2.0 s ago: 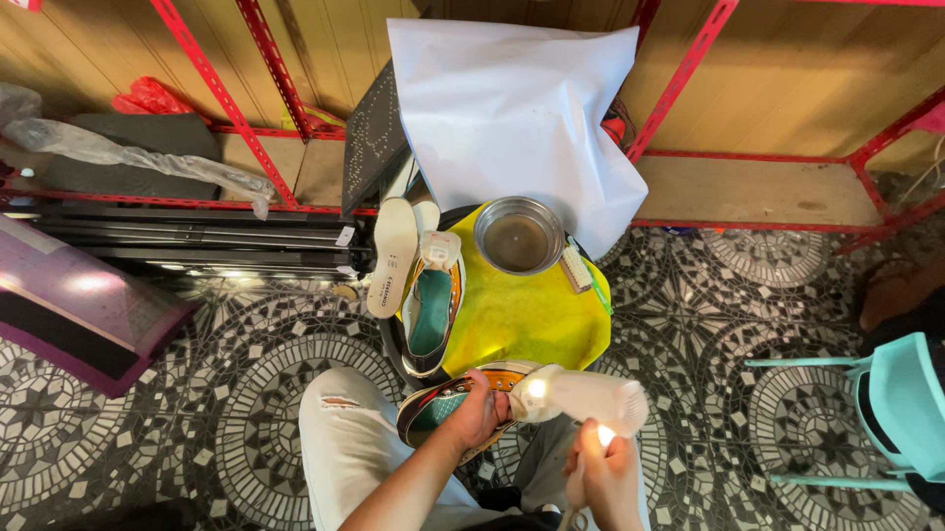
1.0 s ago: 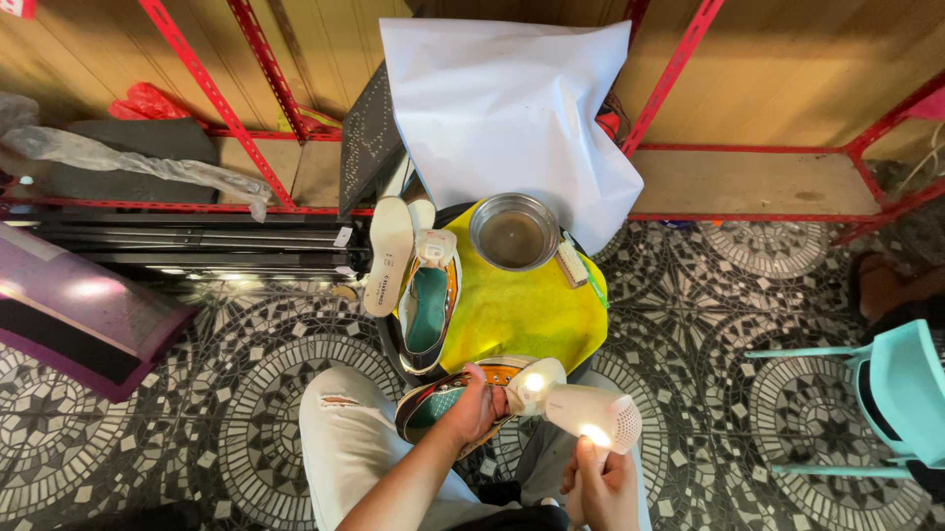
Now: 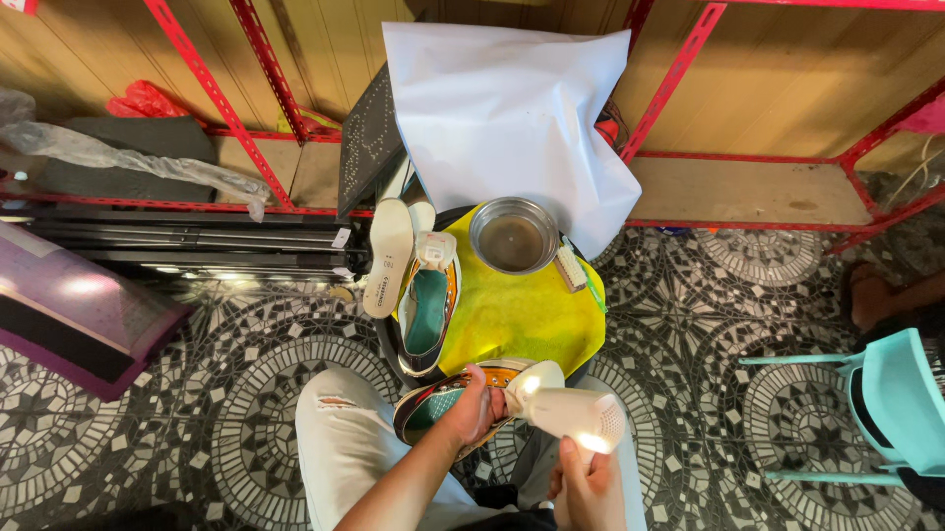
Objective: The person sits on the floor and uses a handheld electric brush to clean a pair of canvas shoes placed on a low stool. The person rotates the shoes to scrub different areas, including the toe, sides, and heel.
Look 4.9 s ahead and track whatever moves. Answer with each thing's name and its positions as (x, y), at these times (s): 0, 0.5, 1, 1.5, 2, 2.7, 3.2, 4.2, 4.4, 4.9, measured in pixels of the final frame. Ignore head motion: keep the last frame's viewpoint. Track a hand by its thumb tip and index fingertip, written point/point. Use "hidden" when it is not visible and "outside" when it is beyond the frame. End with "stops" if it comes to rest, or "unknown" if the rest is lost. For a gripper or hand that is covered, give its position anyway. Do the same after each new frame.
flame-print canvas sneaker: (468, 401) (467, 403) (469, 405) (467, 403) (471, 403) (472, 396) (479, 385) (508, 386) stops
white handheld hair dryer: (579, 417) (588, 411) (614, 403) (571, 397) (622, 407) (619, 422) (615, 421) (613, 403) (609, 403) (572, 398)
left hand: (469, 362)/(531, 378) (469, 363)/(529, 377) (477, 366)/(521, 399) (473, 365)/(497, 409) (523, 395)/(520, 401) (525, 393)/(520, 395) (512, 421)/(499, 405) (525, 427)/(515, 408) (506, 432)/(463, 382) (480, 435)/(455, 391)
right hand: (568, 440)/(566, 437) (575, 434)/(569, 461) (593, 409)/(583, 433) (566, 415)/(559, 448) (603, 417)/(592, 437) (602, 433)/(595, 458) (607, 433)/(597, 462) (598, 418)/(592, 457) (596, 418)/(591, 454) (566, 417)/(569, 456)

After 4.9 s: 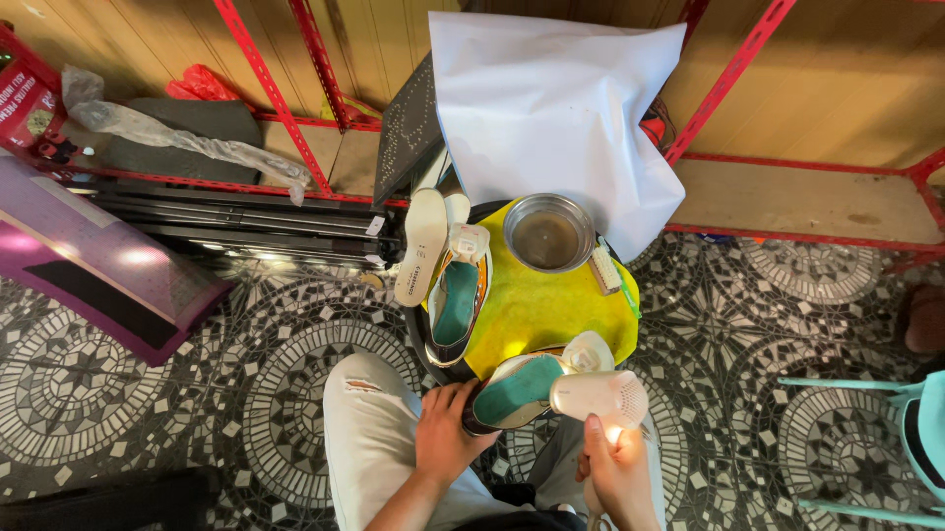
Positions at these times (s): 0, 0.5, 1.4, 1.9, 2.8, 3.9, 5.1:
flame-print canvas sneaker: (532, 386) (515, 371) (518, 370) (518, 368) (511, 374) (523, 351) (542, 348)
white handheld hair dryer: (600, 398) (559, 394) (535, 409) (553, 399) (573, 377) (564, 379) (562, 378)
left hand: (502, 427)/(479, 381) (478, 440)/(481, 389) (481, 436)/(480, 387) (483, 436)/(477, 383) (482, 432)/(472, 399) (493, 342)/(521, 299) (517, 321)/(548, 306)
right hand: (592, 417)/(592, 457) (560, 405)/(557, 433) (529, 420)/(530, 460) (550, 409)/(553, 436) (570, 399)/(576, 399) (559, 408)/(580, 366) (553, 401)/(581, 367)

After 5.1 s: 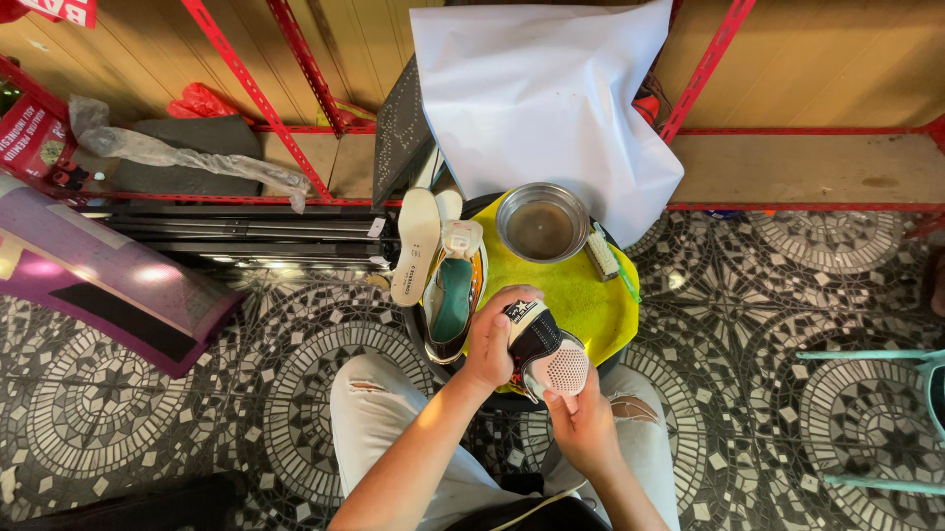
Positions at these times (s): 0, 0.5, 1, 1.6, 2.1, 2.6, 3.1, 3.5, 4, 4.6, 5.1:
left hand: (500, 315)/(534, 298) (495, 317)/(529, 299) (498, 319)/(533, 301) (488, 315)/(520, 298) (490, 322)/(524, 304) (492, 324)/(525, 306) (488, 326)/(521, 306) stops
right hand: (552, 392)/(579, 356) (547, 393)/(573, 356) (555, 396)/(579, 363) (556, 400)/(580, 370) (553, 402)/(581, 367) (551, 401)/(574, 370) (551, 400)/(573, 369) (549, 401)/(570, 373) (546, 401)/(569, 366) (550, 398)/(578, 365) (551, 398)/(577, 365)

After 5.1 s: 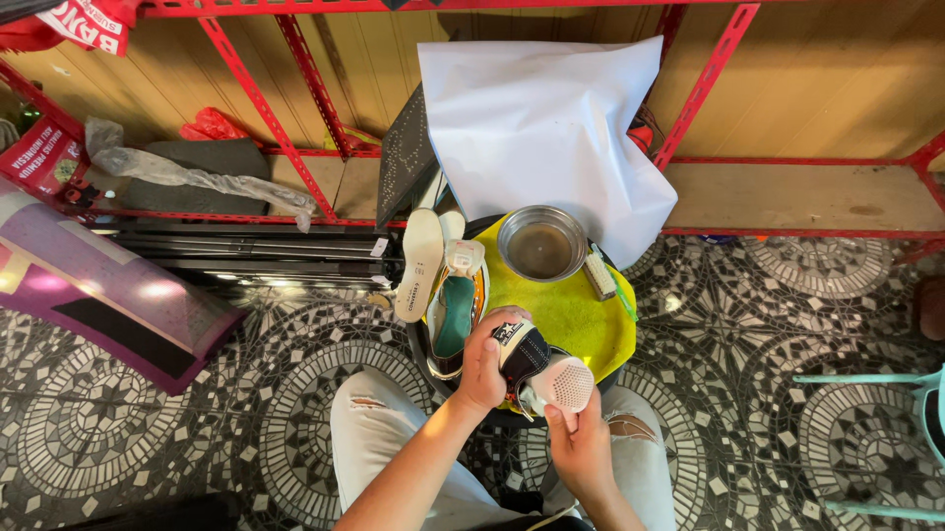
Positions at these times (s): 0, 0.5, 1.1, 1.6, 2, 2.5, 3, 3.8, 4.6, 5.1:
flame-print canvas sneaker: (521, 360) (522, 360) (518, 359) (519, 361) (520, 361) (516, 360) (517, 359) (516, 360) (503, 370) (490, 400)
white handheld hair dryer: (564, 383) (563, 384) (554, 391) (554, 392) (556, 386) (558, 388) (562, 385) (563, 382) (573, 380) (588, 377)
left hand: (490, 341)/(520, 322) (490, 341)/(520, 323) (486, 340)/(516, 321) (487, 343)/(517, 323) (487, 343)/(516, 324) (485, 342)/(513, 322) (486, 342)/(513, 322) (483, 345)/(511, 323) (505, 413)/(474, 340) (478, 429)/(469, 393)
right hand: (550, 411)/(575, 379) (551, 412)/(572, 381) (547, 416)/(566, 385) (546, 417)/(568, 387) (548, 413)/(573, 384) (548, 414)/(568, 386) (551, 413)/(567, 399) (551, 410)/(571, 399) (580, 403)/(569, 411) (598, 403)/(582, 412)

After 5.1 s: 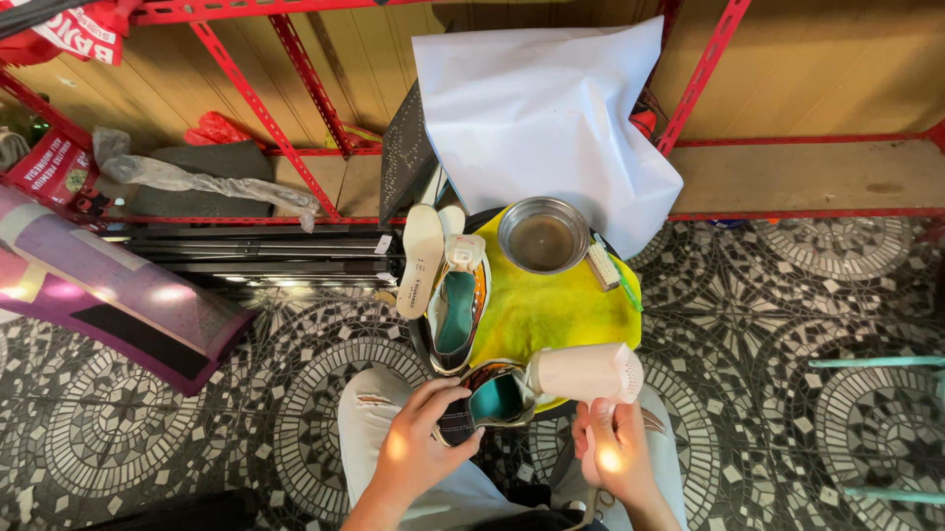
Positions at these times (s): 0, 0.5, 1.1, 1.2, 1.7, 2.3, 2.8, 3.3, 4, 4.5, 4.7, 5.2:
flame-print canvas sneaker: (489, 398) (517, 352) (513, 356) (512, 358) (512, 359) (505, 363) (507, 368) (514, 364) (526, 375) (522, 379) (517, 376) (513, 371)
white handheld hair dryer: (588, 373) (618, 370) (603, 368) (606, 369) (611, 370) (558, 359) (559, 355) (538, 395) (548, 424) (575, 404) (552, 426) (585, 392)
left hand: (478, 428)/(467, 393) (498, 389)/(476, 368) (512, 423)/(507, 405) (521, 429)/(529, 408) (541, 429)/(532, 431) (498, 422)/(445, 380) (494, 416)/(467, 381) (494, 421)/(470, 402) (495, 426)/(485, 412) (498, 425)/(481, 409) (496, 425)/(476, 402) (496, 433)/(471, 391)
right hand: (599, 399)/(583, 408) (628, 392)/(602, 425) (613, 392)/(604, 415) (615, 392)/(605, 412) (618, 389)/(611, 414) (558, 376)/(566, 370) (552, 381)/(560, 365) (547, 418)/(543, 409) (554, 454)/(577, 405) (565, 441)/(592, 401) (553, 459)/(578, 407) (575, 423)/(597, 386)

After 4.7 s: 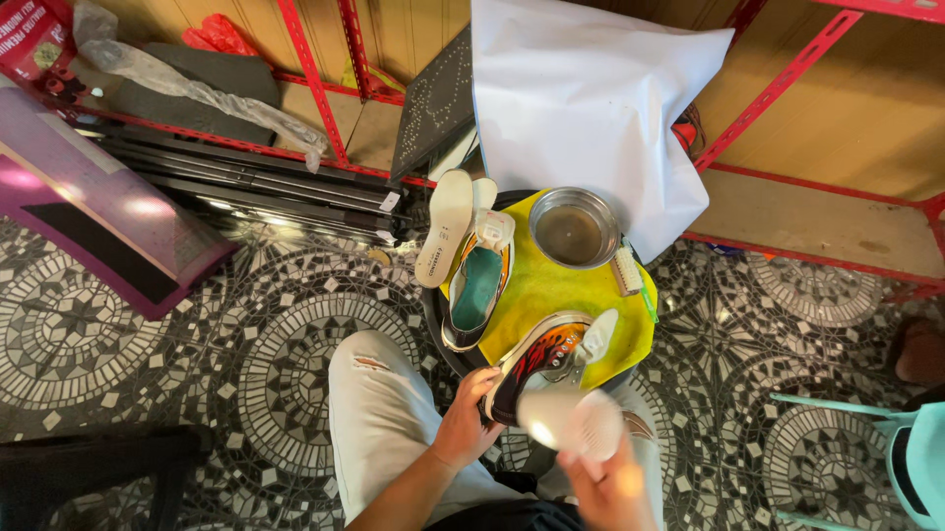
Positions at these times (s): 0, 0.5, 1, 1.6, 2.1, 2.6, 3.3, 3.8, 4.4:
flame-print canvas sneaker: (539, 366) (535, 360) (531, 357) (534, 354) (534, 355) (534, 346) (528, 344) stops
white handheld hair dryer: (571, 422) (612, 395) (579, 394) (575, 385) (619, 374) (612, 397) (582, 375) (540, 396) (601, 352)
left hand: (507, 410)/(495, 384) (506, 417)/(490, 372) (512, 405)/(490, 359) (514, 411)/(495, 363) (511, 403)/(493, 363) (494, 370)/(490, 357) (463, 372)/(479, 369) (455, 374)/(476, 369) (455, 376)/(476, 370)
right hand: (569, 455)/(600, 408) (599, 424)/(624, 391) (582, 420)/(596, 388) (581, 411)/(606, 375) (603, 402)/(612, 384) (603, 422)/(611, 409) (574, 404)/(596, 374) (542, 420)/(560, 391) (579, 380)/(603, 358)

